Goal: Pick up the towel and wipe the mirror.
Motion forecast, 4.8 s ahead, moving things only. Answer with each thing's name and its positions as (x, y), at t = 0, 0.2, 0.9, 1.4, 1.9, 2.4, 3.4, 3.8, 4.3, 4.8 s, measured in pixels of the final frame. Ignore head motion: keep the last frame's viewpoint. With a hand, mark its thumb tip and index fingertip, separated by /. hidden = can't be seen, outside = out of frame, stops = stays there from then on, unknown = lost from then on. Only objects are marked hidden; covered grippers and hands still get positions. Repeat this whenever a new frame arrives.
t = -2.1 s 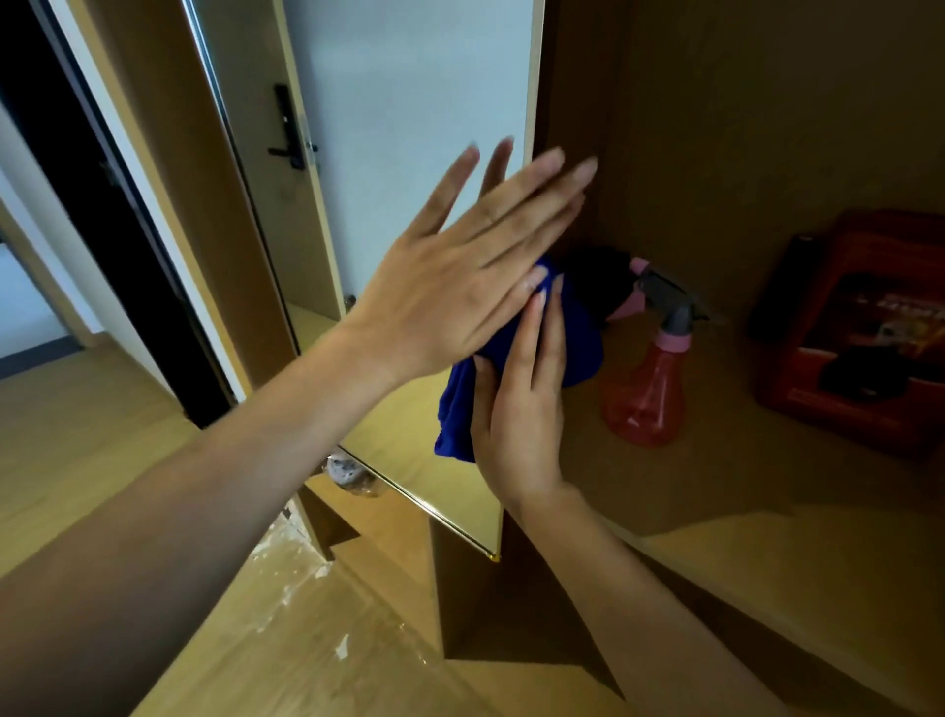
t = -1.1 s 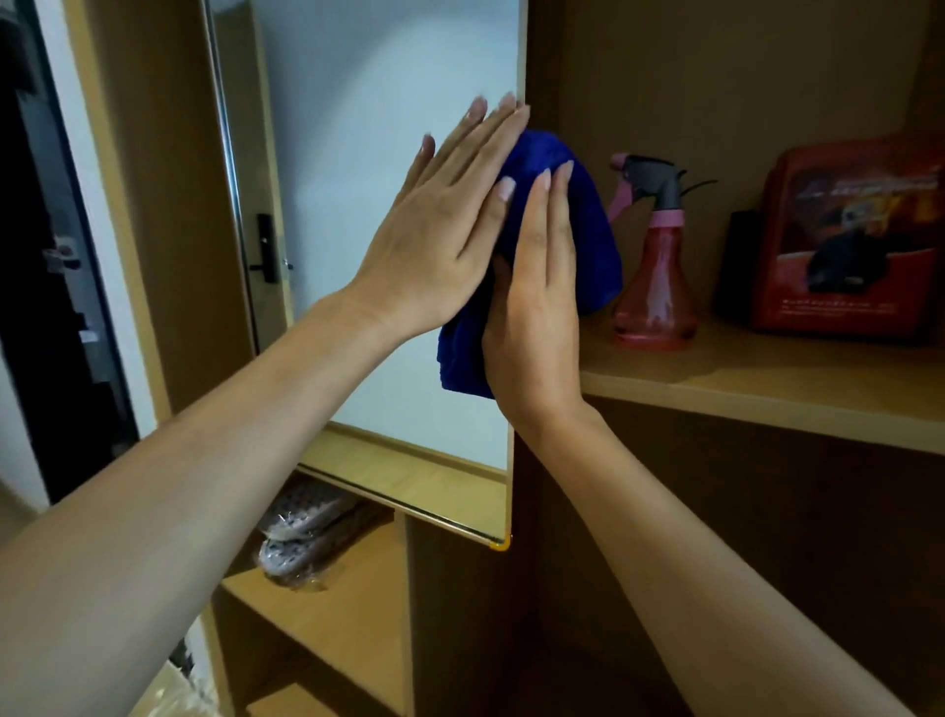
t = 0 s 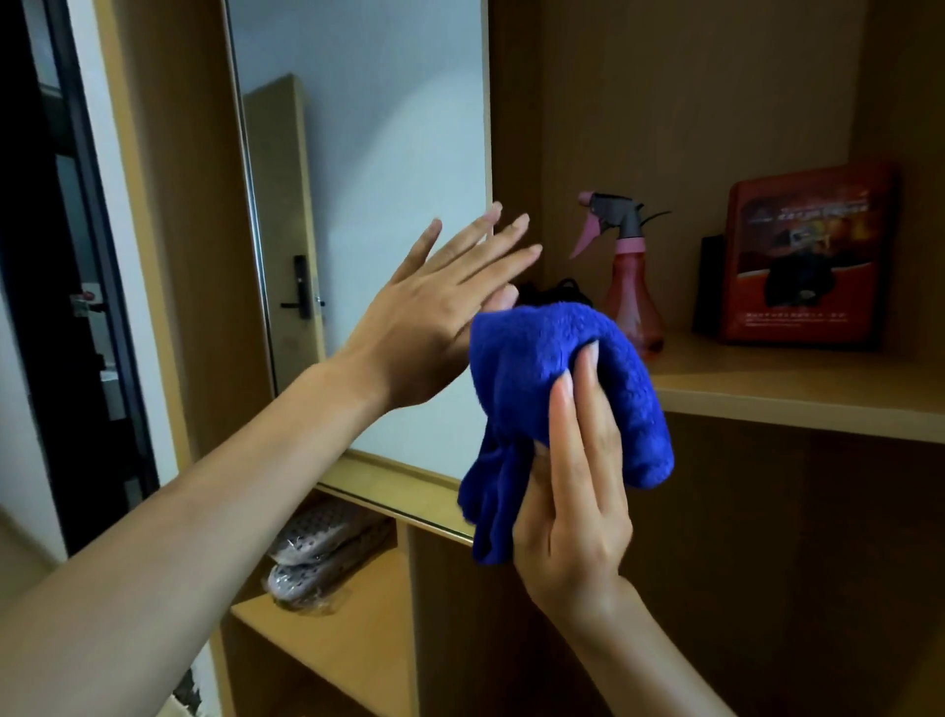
blue towel: (554, 407) (533, 454) (504, 484) (506, 480) (502, 530) (503, 509) (479, 514) (430, 541) (360, 518) (389, 521)
left hand: (509, 289)/(533, 241) (504, 315)/(531, 270) (509, 378)/(520, 334) (497, 388)/(520, 342) (504, 397)/(517, 350) (465, 445)/(470, 390) (455, 618)/(454, 567) (379, 551)/(372, 524) (323, 484)/(316, 462) (354, 484)/(368, 503)
right hand: (551, 427)/(570, 372) (531, 468)/(547, 413) (479, 483)/(516, 424) (478, 473)/(518, 414) (476, 527)/(514, 469) (470, 515)/(515, 455) (469, 503)/(519, 458) (442, 504)/(517, 495) (404, 500)/(429, 533) (425, 496)/(434, 522)

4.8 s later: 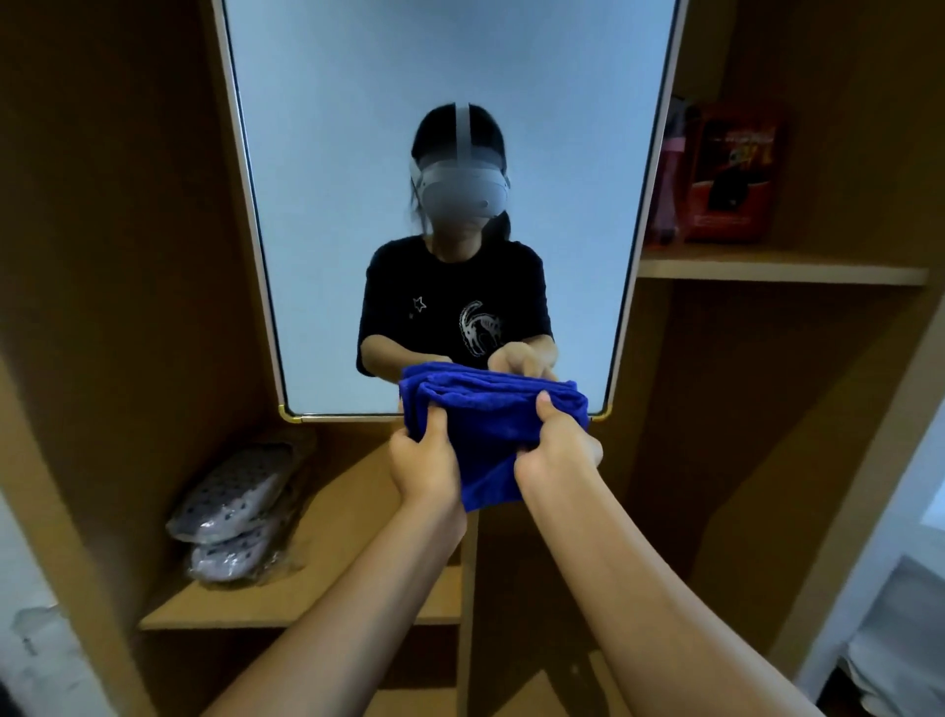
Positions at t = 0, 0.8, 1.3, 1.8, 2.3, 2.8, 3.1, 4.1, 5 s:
blue towel: (490, 424) (444, 431) (457, 433) (363, 419) (364, 415) (363, 428) (347, 438) (286, 350) (297, 383)
left hand: (440, 397)/(441, 417) (390, 403)/(401, 429) (394, 403)/(413, 421) (313, 412)/(327, 417) (294, 390)/(317, 400) (300, 394)/(315, 404) (289, 398)/(303, 406) (260, 279)/(254, 281) (267, 313)/(255, 312)
right hand: (530, 390)/(547, 412) (492, 396)/(497, 419) (500, 395)/(507, 418) (401, 396)/(421, 419) (400, 420)/(422, 422) (554, 392)/(586, 376) (603, 303)/(643, 257) (589, 308)/(633, 263) (589, 308)/(634, 264)

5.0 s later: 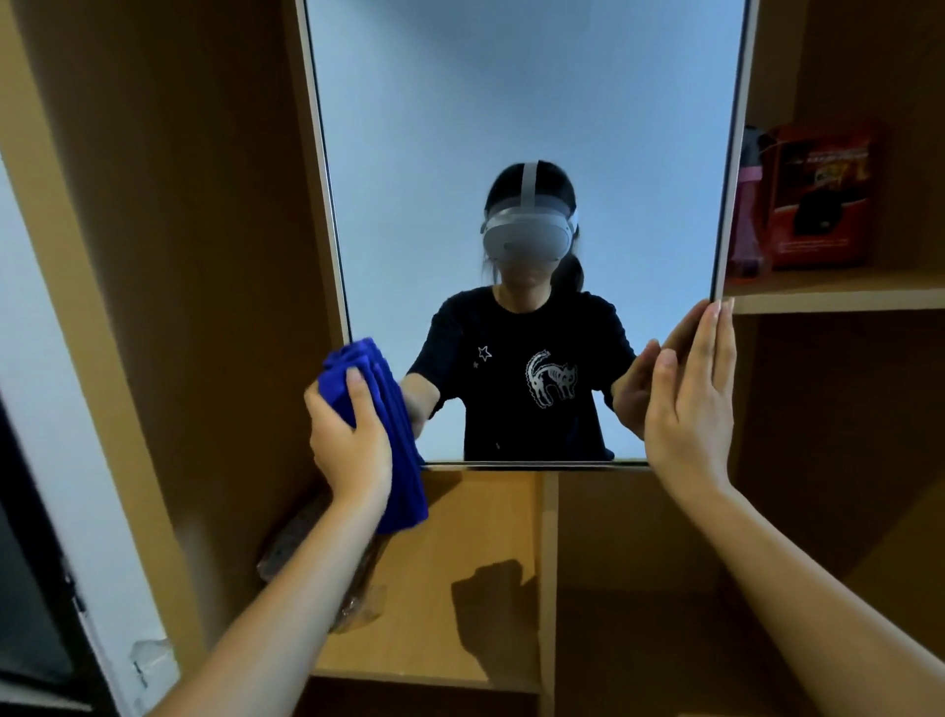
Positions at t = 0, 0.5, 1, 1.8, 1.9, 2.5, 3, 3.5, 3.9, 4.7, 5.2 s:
blue towel: (376, 433) (497, 483) (418, 501) (555, 502) (533, 510) (381, 471) (352, 386) (356, 381) (339, 222) outside outside
left hand: (351, 368)/(340, 367) (441, 446)/(435, 462) (375, 459)/(366, 467) (549, 460)/(508, 471) (504, 463)/(477, 474) (357, 413)/(348, 408) (343, 304)/(341, 302) (345, 299)/(337, 295) (329, 147)/(321, 140) outside outside
right hand: (668, 350)/(716, 302) (669, 352)/(714, 302) (674, 352)/(717, 302) (679, 351)/(716, 301) (678, 350)/(717, 301) (671, 350)/(716, 302) (669, 347)/(716, 295) (578, 279)/(614, 203) (381, 134)/(366, 27) outside (241, 30)/outside

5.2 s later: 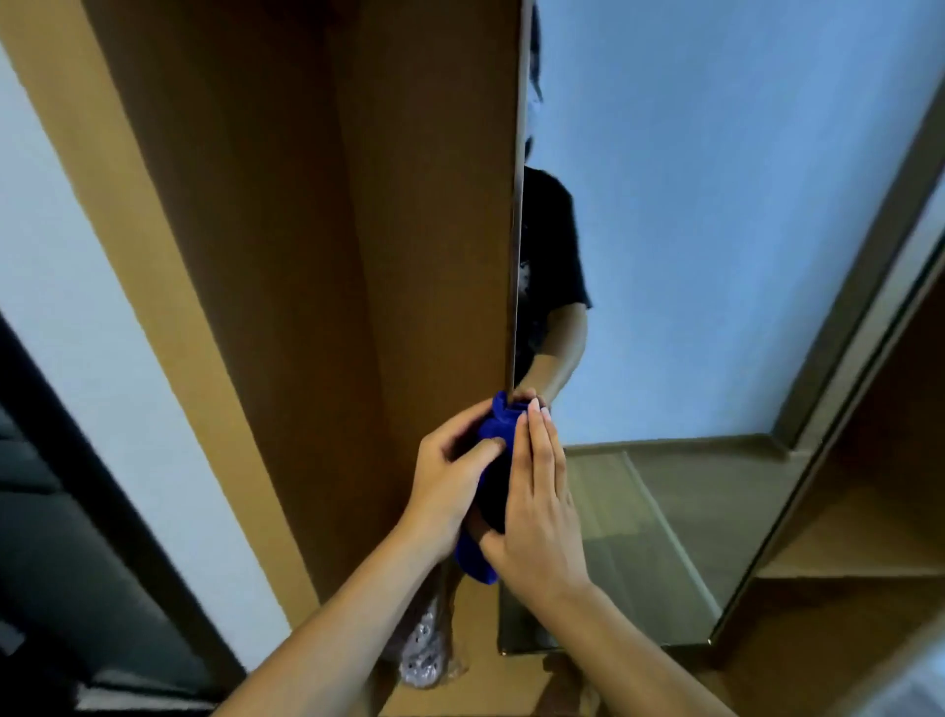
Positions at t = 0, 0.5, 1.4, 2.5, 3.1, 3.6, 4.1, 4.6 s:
blue towel: (495, 473) (487, 463) (505, 437) (496, 305) (504, 245) (498, 106) (508, 135) outside
left hand: (505, 437)/(520, 397) (507, 436)/(507, 397) (507, 447)/(508, 383) (456, 298)/(482, 232) (480, 236)/(501, 161) (494, 60)/outside (487, 104)/(482, 8) outside
right hand: (484, 520)/(532, 407) (481, 501)/(536, 420) (502, 466)/(550, 437) (521, 352)/(545, 287) (512, 293)/(555, 223) (498, 145)/(560, 26) (497, 248)/(515, 104) (526, 7)/outside

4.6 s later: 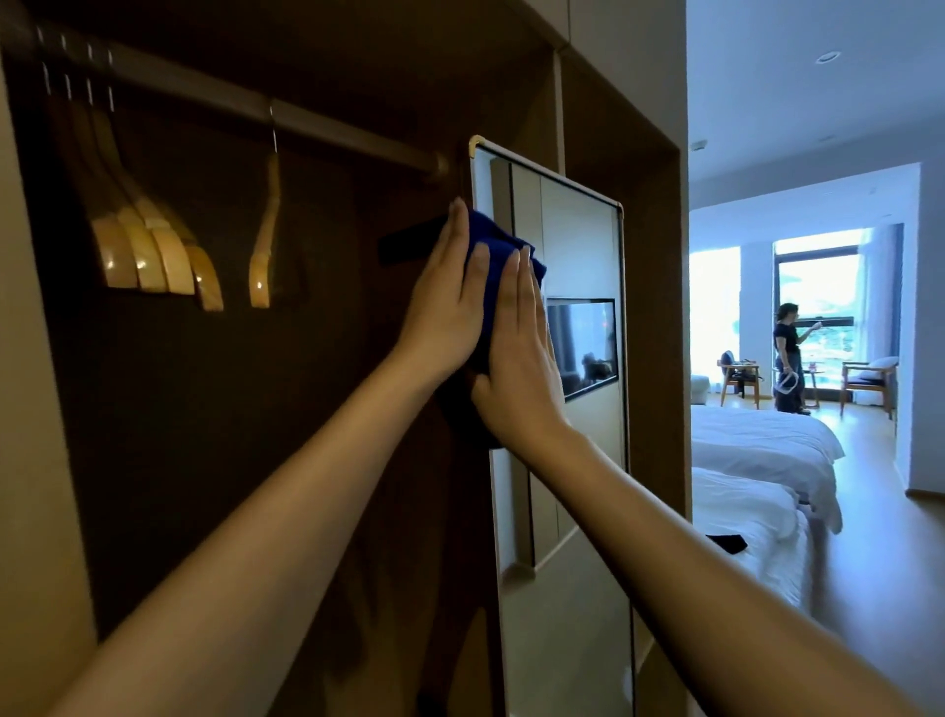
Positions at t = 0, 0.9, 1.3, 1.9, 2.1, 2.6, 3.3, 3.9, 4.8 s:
blue towel: (492, 296) (476, 272) (479, 286) (471, 224) (475, 220) (489, 220) (521, 149) (513, 192) (534, 208)
left hand: (484, 245)/(458, 198) (474, 189)/(441, 146) (476, 207)/(448, 167) (471, 102)/(460, 74) (493, 93)/(497, 91) (506, 112)/(479, 105) (501, 36)/(487, 42) (534, 124)/(500, 152) (540, 174)/(524, 136)
right hand: (472, 357)/(514, 257) (447, 295)/(506, 198) (448, 313)/(509, 216) (452, 226)/(496, 120) (469, 213)/(499, 103) (505, 214)/(509, 107) (546, 119)/(535, 70) (541, 153)/(506, 126) (555, 192)/(541, 150)

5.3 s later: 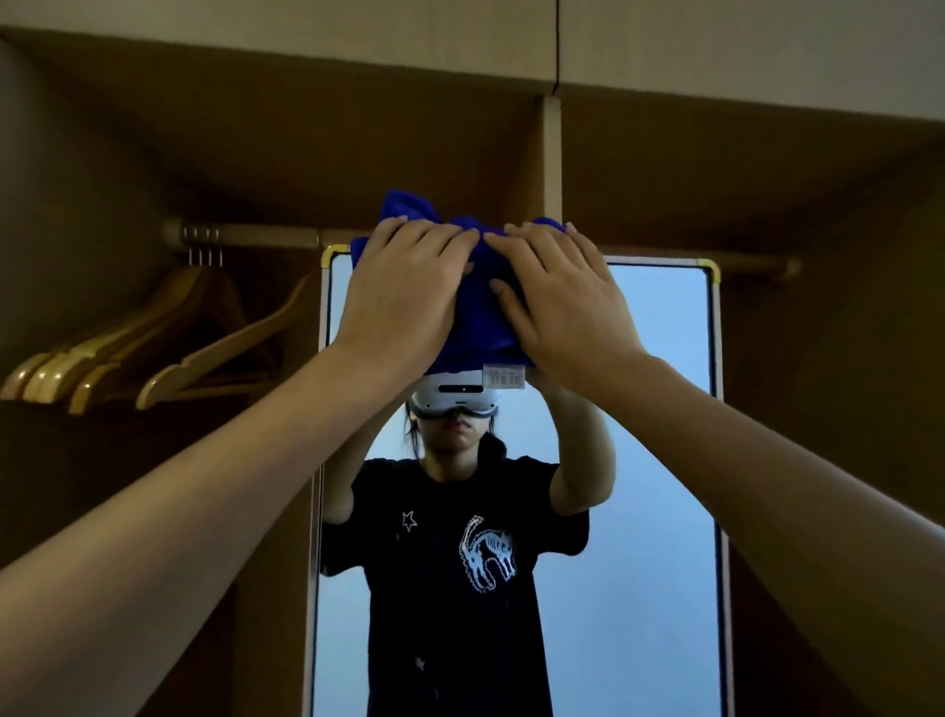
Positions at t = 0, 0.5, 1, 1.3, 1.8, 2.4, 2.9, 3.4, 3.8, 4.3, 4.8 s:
blue towel: (475, 293) (444, 295) (501, 291) (556, 291) (629, 298) (637, 302) (662, 312) (683, 341) (694, 393) (698, 442) (694, 511)
left hand: (460, 257)/(462, 237) (429, 235)/(422, 233) (486, 238)/(481, 231) (549, 249)/(543, 232) (651, 226)/(637, 209) (657, 232)/(638, 217) (692, 233)/(665, 234) (738, 282)/(742, 282) (739, 401)/(727, 395) (713, 431)/(751, 406) (704, 518)/(732, 477)
right hand: (499, 273)/(497, 235) (464, 257)/(467, 231) (527, 261)/(523, 233) (586, 266)/(584, 233) (663, 262)/(660, 231) (666, 259)/(656, 229) (703, 263)/(693, 242) (718, 335)/(726, 309) (718, 436)/(714, 406) (723, 464)/(739, 415) (704, 556)/(731, 496)

